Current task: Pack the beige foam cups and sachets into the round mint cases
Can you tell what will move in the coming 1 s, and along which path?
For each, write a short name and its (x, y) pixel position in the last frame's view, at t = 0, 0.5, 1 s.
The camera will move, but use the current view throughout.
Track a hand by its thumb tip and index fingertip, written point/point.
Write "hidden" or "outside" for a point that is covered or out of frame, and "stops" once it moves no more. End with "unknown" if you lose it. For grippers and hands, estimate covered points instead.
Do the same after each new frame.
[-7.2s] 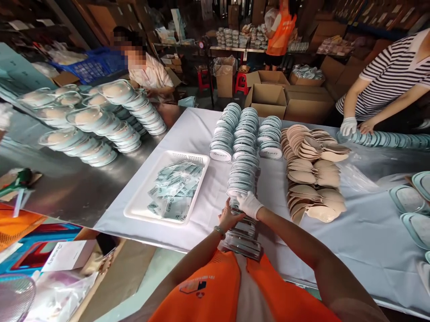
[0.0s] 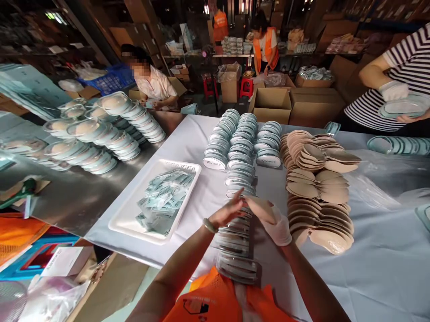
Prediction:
beige foam cup: (261, 209) (278, 191) hidden
left hand: (246, 200)/(245, 190) (242, 194)/(239, 195) (233, 193)/(229, 186)
right hand: (261, 214)/(266, 204) (274, 194)/(277, 195) (249, 195)/(247, 195)

